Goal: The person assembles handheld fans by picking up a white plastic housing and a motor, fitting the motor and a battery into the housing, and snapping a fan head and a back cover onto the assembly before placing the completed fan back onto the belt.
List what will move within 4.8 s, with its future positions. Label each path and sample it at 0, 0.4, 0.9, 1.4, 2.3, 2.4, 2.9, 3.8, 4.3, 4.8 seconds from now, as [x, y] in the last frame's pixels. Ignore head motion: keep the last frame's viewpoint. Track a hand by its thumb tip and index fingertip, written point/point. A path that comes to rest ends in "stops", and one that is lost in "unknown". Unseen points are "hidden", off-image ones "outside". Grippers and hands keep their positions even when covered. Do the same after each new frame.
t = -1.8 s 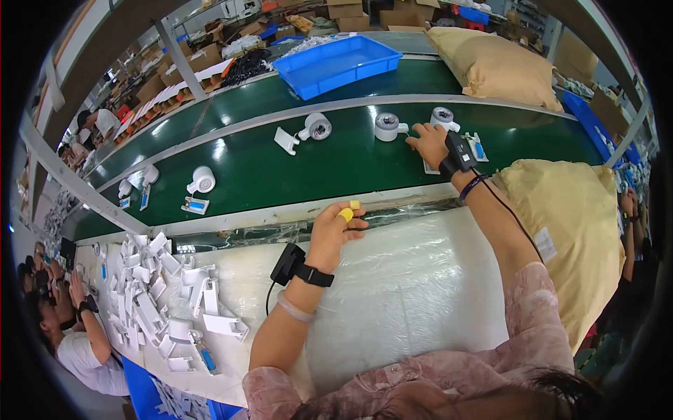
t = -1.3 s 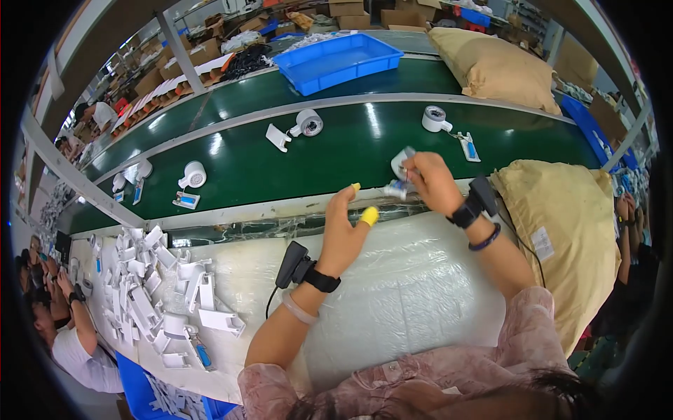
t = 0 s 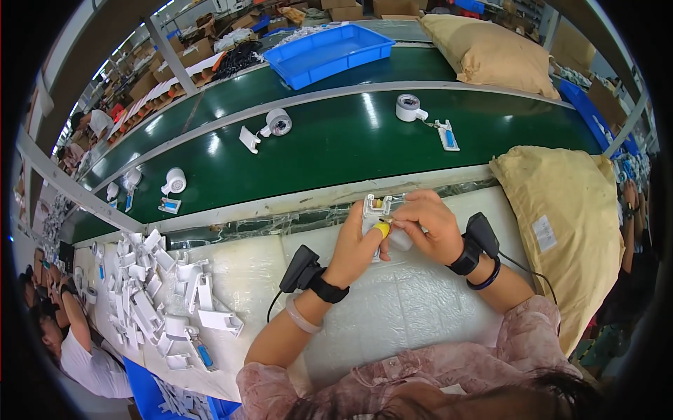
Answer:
white handheld fan assembly: [384, 223] [388, 222] [389, 223] [388, 223] [390, 221] [390, 222] [392, 222] [392, 220] [284, 176] [247, 172]
white handheld fan assembly: [426, 119] [426, 119] [426, 119] [426, 119] [426, 119] [426, 119] [426, 119] [426, 119] [426, 119] [332, 146]
left hand: [378, 227]/[385, 206] [382, 233]/[387, 206] [378, 235]/[390, 209] [389, 237]/[389, 209] [387, 227]/[385, 203] [386, 226]/[386, 206] [392, 233]/[387, 202] [389, 225]/[392, 210] [285, 177]/[281, 169] [340, 197]/[332, 179]
right hand: [402, 222]/[398, 216] [401, 227]/[398, 222] [404, 227]/[399, 221] [401, 227]/[400, 220] [402, 227]/[400, 221] [401, 228]/[398, 222] [401, 228]/[401, 220] [397, 229]/[400, 220] [368, 156]/[365, 136] [350, 167]/[356, 146]

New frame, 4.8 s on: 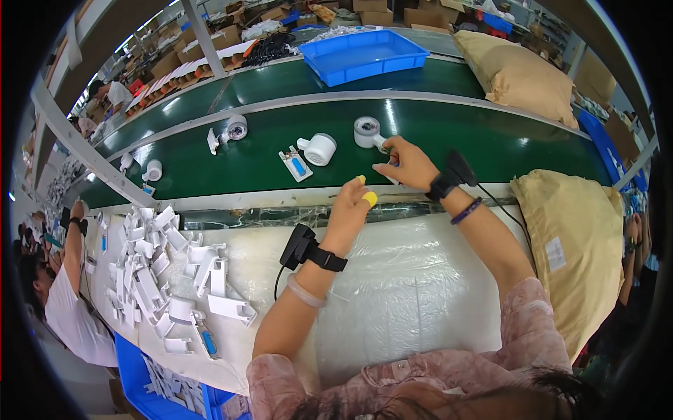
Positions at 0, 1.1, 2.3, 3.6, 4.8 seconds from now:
white handheld fan assembly: [379, 145] [447, 223] [466, 247] [468, 230] [469, 231]
left hand: [369, 197]/[361, 179] [398, 231]/[416, 215] [407, 228]/[409, 204] [413, 240]/[425, 215] [413, 242]/[428, 219]
right hand: [380, 169]/[387, 149] [442, 231]/[441, 227] [433, 262]/[434, 258] [435, 238]/[439, 234] [434, 238]/[436, 237]

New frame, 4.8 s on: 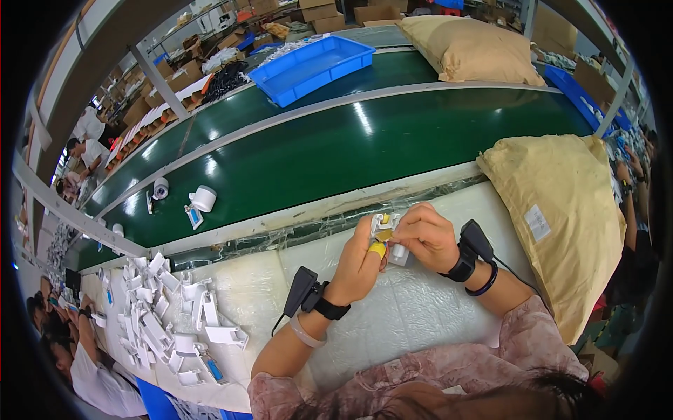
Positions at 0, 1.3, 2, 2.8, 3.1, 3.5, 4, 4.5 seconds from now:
white handheld fan assembly: [388, 237] [382, 237] [379, 223] [392, 222] [391, 234] [386, 232] [393, 222] [392, 230]
left hand: [376, 246]/[387, 220] [366, 225]/[377, 218] [363, 220]/[361, 203] [371, 241]/[386, 220] [377, 245]/[393, 226] [365, 223]/[390, 223] [372, 229]/[391, 228] [388, 238]/[400, 235]
right hand: [398, 237]/[397, 237] [389, 252]/[391, 221] [411, 207]/[392, 197] [424, 213]/[406, 174] [428, 220]/[396, 194] [408, 222]/[410, 180] [398, 209]/[419, 176] [406, 195]/[409, 183]

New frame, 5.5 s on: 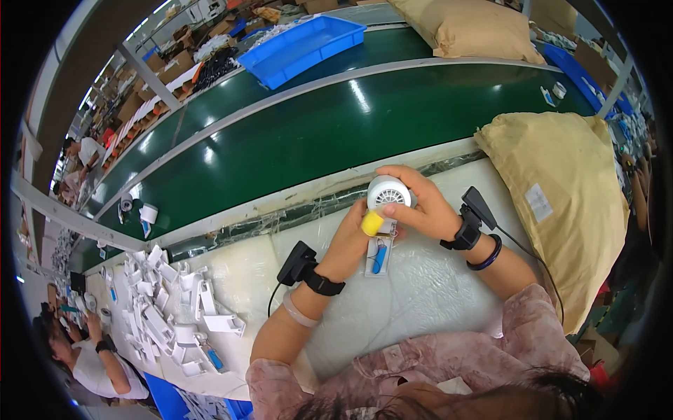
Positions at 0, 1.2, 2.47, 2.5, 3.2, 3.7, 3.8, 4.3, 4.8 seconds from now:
white handheld fan assembly: [384, 220] [339, 207] [346, 178] [344, 178] [306, 188] [302, 194] [303, 195] stops
white plastic back cover: [224, 323] [224, 323] [226, 311] [224, 311] [390, 251] [378, 229] [361, 222] [339, 220] [337, 219]
left hand: [376, 208]/[386, 201] [337, 190]/[340, 180] [344, 168]/[346, 164] [344, 167]/[346, 164] [287, 174]/[299, 170] [287, 177]/[289, 172] [288, 178]/[289, 172] [291, 179]/[289, 175] [298, 180]/[293, 174]
right hand: [386, 207]/[379, 171] [370, 243]/[355, 207] [242, 305]/[232, 297] [243, 301]/[233, 292] [390, 232]/[375, 215] [386, 244]/[386, 215] [372, 240]/[369, 209] [355, 230]/[342, 201] [355, 231]/[341, 202]

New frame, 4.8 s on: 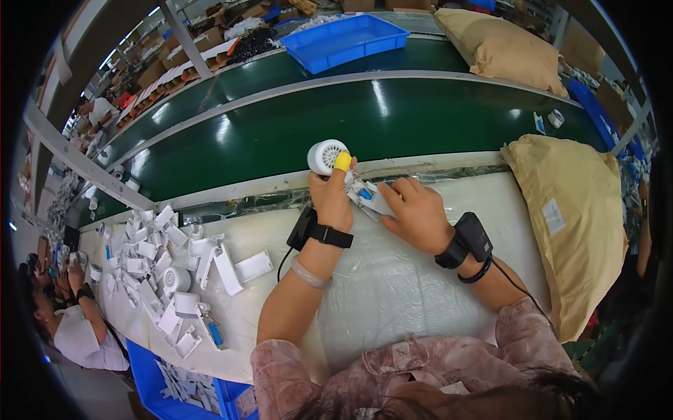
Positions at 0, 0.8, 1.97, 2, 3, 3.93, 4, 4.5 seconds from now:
white handheld fan assembly: [346, 177] [349, 180] [353, 180] [354, 180] [356, 177] [366, 175] stops
left hand: [341, 159]/[334, 153] [350, 161]/[335, 157] [355, 161]/[339, 157] [355, 161]/[339, 157] [350, 163]/[343, 157] [367, 169]/[356, 155] [371, 174]/[356, 154] [366, 172]/[348, 147]
right hand: [388, 218]/[381, 186] [398, 212]/[390, 184] [399, 217]/[390, 192] [398, 217]/[390, 192] [377, 208]/[381, 178] [378, 209]/[383, 177] [379, 209]/[384, 178] [383, 207]/[377, 205]

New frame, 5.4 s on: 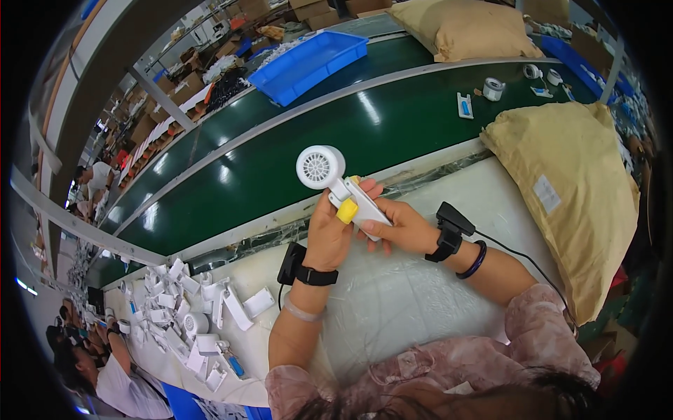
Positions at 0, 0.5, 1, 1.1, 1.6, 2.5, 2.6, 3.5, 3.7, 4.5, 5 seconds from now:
white handheld fan assembly: [340, 190] [301, 156] [302, 149] [298, 149] [293, 161] [282, 161] [263, 175] stops
white plastic back cover: [363, 208] [315, 180] hidden hidden hidden hidden hidden hidden hidden hidden hidden
white handheld fan assembly: [481, 97] [481, 97] [481, 97] [481, 97] [481, 97] [481, 97] [481, 97] [443, 105] [427, 109] [371, 188] [387, 235]
left hand: [352, 199]/[353, 176] [313, 163]/[307, 154] [301, 167]/[287, 152] [304, 166]/[290, 150] [296, 168]/[287, 161] [272, 180]/[255, 172] [276, 183]/[262, 175] [335, 179]/[335, 181] [339, 183]/[341, 185] [381, 202]/[385, 193] [369, 224]/[375, 214]
right hand: [364, 225]/[355, 217] [367, 206]/[362, 213] [437, 318]/[424, 315] [457, 308]/[447, 296] [477, 339]/[455, 323] [469, 258]/[448, 247] [480, 241]/[457, 235] [414, 121]/[430, 97] [408, 123]/[418, 116] [404, 209]/[395, 176] [399, 234]/[394, 243]

